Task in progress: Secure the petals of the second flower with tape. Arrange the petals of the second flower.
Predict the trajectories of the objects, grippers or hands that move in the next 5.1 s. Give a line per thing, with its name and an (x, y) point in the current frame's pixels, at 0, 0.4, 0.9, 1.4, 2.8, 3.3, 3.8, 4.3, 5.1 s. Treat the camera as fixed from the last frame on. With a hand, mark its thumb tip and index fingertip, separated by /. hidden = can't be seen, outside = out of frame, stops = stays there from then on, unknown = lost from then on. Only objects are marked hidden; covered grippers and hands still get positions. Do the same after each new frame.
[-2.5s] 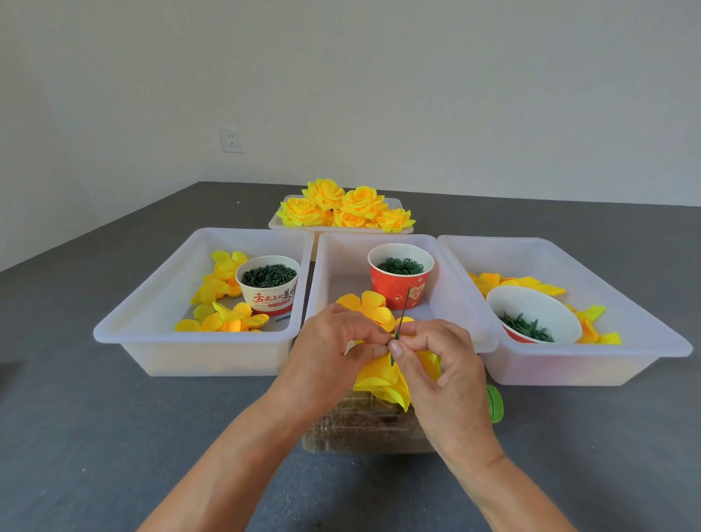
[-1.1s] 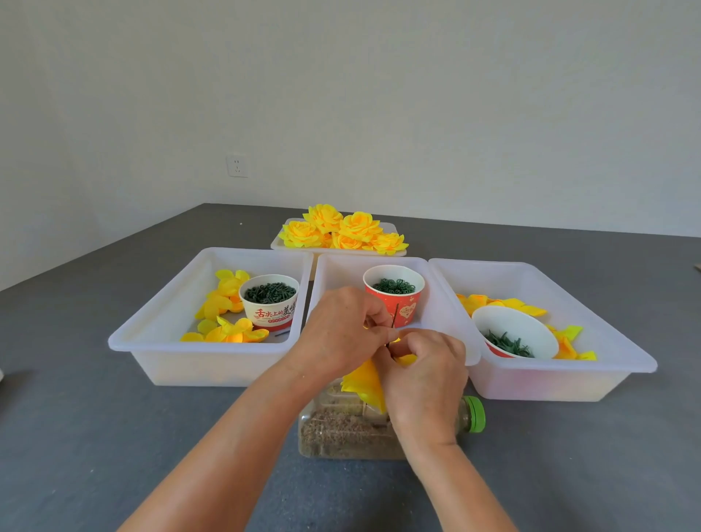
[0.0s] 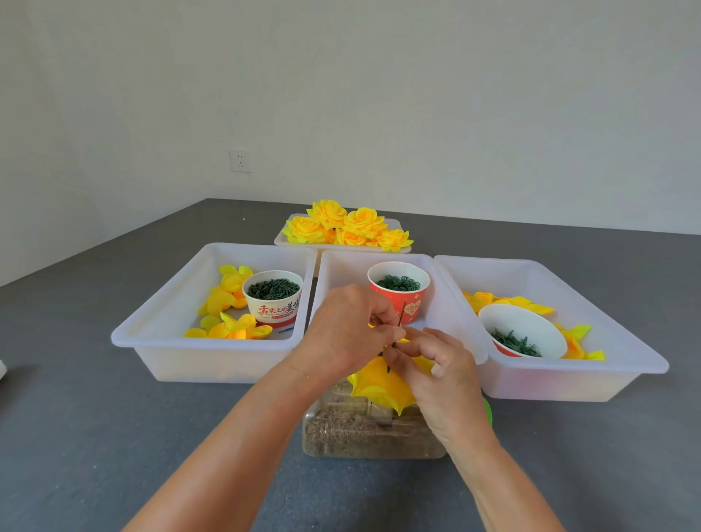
yellow fabric rose: (388, 381) (388, 382) (386, 378) (383, 376) (414, 298) (447, 265) (433, 250) (405, 238) (385, 229)
left hand: (404, 326)/(400, 330) (403, 326)/(398, 331) (402, 327)/(401, 329) (397, 324)/(394, 323) (383, 345)/(378, 328) (398, 341)/(396, 341) (405, 242)/(406, 257) (382, 221)/(386, 225) (362, 218)/(362, 226)
right hand: (380, 349)/(382, 352) (380, 353)/(384, 357) (379, 343)/(385, 354) (375, 337)/(377, 344) (416, 269)/(423, 280) (453, 257)/(453, 263) (417, 246)/(400, 241) (410, 253)/(410, 249) (381, 243)/(379, 244)

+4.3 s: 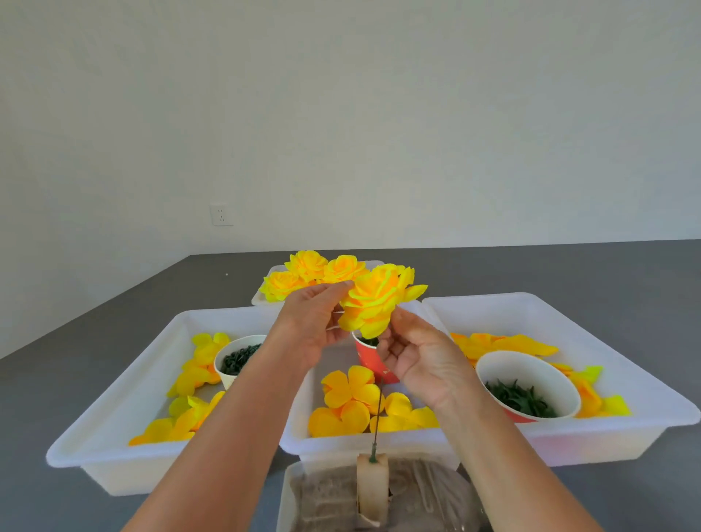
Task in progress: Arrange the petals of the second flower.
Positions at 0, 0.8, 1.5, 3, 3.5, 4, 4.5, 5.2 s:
yellow fabric rose: (378, 298) (361, 283) (353, 304) (355, 312) (357, 294) (354, 305) stops
left hand: (352, 281)/(356, 286) (334, 275)/(335, 284) (328, 290)/(330, 295) (333, 303)/(332, 298) (318, 286)/(323, 279) (325, 302)/(338, 292) (332, 303)/(330, 300) (334, 306)/(332, 304)
right hand: (385, 315)/(384, 313) (359, 298)/(356, 301) (353, 321)/(353, 317) (360, 323)/(359, 325) (351, 312)/(349, 311) (349, 320)/(350, 317) (359, 315)/(361, 318) (357, 320)/(356, 319)

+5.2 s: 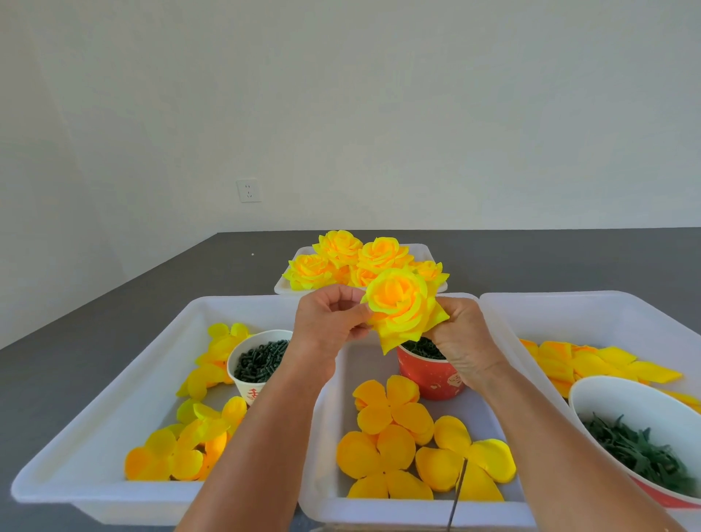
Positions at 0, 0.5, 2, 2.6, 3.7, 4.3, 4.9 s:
yellow fabric rose: (402, 306) (405, 301) (391, 321) (406, 295) (407, 299) (398, 309) (395, 296)
left hand: (374, 304)/(371, 302) (366, 288)/(368, 293) (358, 303)/(359, 292) (365, 289)/(372, 274) (392, 297)/(393, 290) (402, 302)/(392, 302) (374, 281)/(376, 290)
right hand: (402, 321)/(401, 321) (405, 322)/(405, 322) (397, 328)/(397, 331) (400, 323)/(402, 318) (393, 320)/(397, 312) (383, 326)/(383, 320) (382, 322)/(381, 314)

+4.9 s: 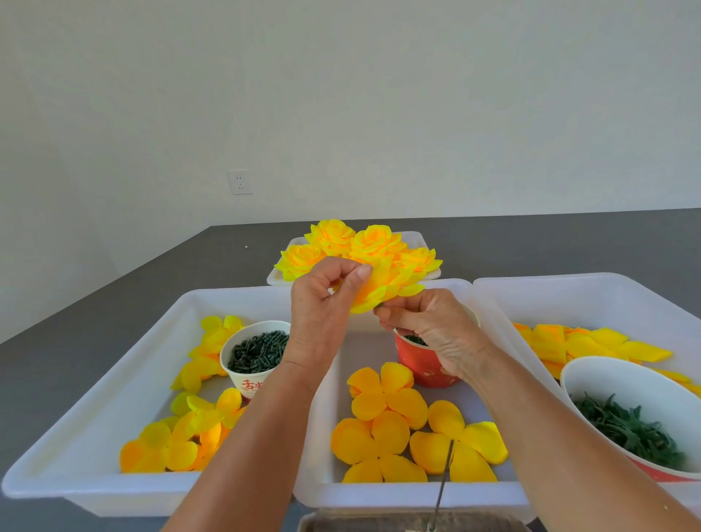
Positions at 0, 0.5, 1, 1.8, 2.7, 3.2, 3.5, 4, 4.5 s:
yellow fabric rose: (386, 283) (395, 270) (392, 270) (398, 271) (402, 273) (398, 275) (392, 285) (385, 297) (376, 298)
left hand: (364, 267)/(367, 277) (365, 265)/(356, 250) (380, 282)/(370, 282) (380, 285)/(380, 276) (371, 276)/(368, 278) (357, 276)/(365, 267) (357, 272)/(362, 271) (349, 280)/(358, 270) (337, 280)/(347, 272)
right hand: (374, 309)/(372, 301) (387, 289)/(390, 288) (387, 289)/(387, 291) (387, 293)/(391, 297) (387, 290)/(392, 290) (392, 294)/(396, 295) (391, 300)/(392, 298) (385, 312)/(389, 307) (385, 297)/(380, 301)

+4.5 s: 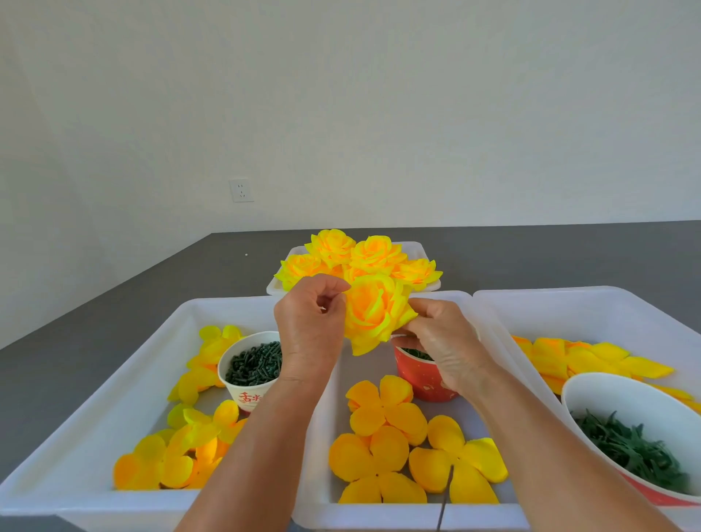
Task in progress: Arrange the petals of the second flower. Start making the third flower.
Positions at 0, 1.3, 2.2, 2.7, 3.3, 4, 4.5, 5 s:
yellow fabric rose: (376, 312) (348, 260) (337, 274) stops
small yellow-green petal piece: hidden hidden hidden hidden (188, 441) (209, 401) (250, 354) (264, 352)
small orange-yellow petal bunch: hidden hidden hidden hidden (201, 454) (228, 432) (257, 399) (261, 401)
left hand: (337, 292)/(347, 285) (319, 271)/(323, 243) (297, 291)/(302, 270) (267, 315)/(277, 300) (223, 445)/(219, 409) (208, 405)/(214, 380) (260, 366)/(257, 352) (275, 369)/(270, 335)
right hand: (385, 310)/(379, 314) (367, 257)/(372, 253) (367, 266)/(373, 269) (337, 310)/(344, 316) (298, 343)/(302, 363) (294, 359)/(299, 375) (261, 384)/(258, 357) (273, 362)/(287, 370)

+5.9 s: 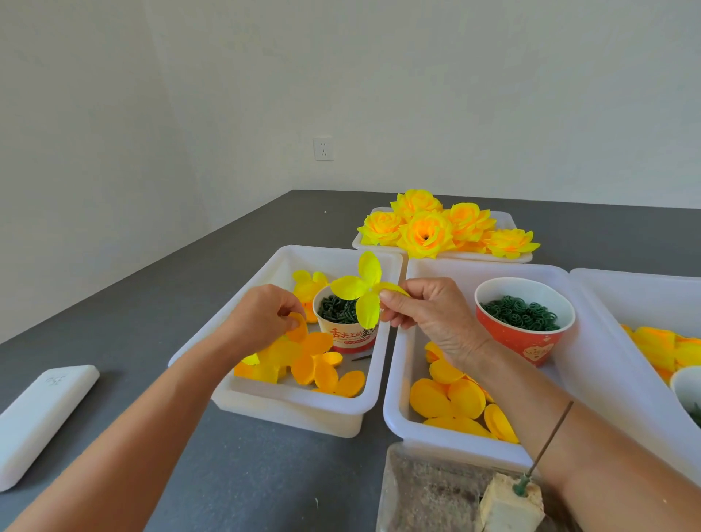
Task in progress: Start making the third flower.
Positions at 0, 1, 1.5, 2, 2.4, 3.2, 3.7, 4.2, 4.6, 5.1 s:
small yellow-green petal piece: (369, 290) (351, 350) (358, 344) stops
small orange-yellow petal bunch: (306, 349) (317, 362) stops
stack of rounded yellow petals: (447, 365) (447, 365) (447, 365) (464, 364) (462, 350) (463, 311) (461, 313) (461, 306) (463, 313) (470, 313)
left hand: (293, 320)/(301, 318) (337, 338)/(330, 338) (373, 290)/(362, 294) (447, 297)/(445, 304) (455, 298)/(451, 304) (469, 298)/(469, 289) (474, 302)/(466, 297) (472, 292)/(466, 285) (478, 306)/(485, 278) (476, 299)/(480, 286)
right hand: (378, 291)/(378, 308) (408, 286)/(403, 290) (474, 333)/(477, 335) (476, 376)/(493, 362) (483, 358)/(491, 360) (483, 301)/(500, 316) (491, 293)/(502, 311) (492, 295)/(488, 301) (483, 292)/(514, 317) (498, 279)/(494, 296)

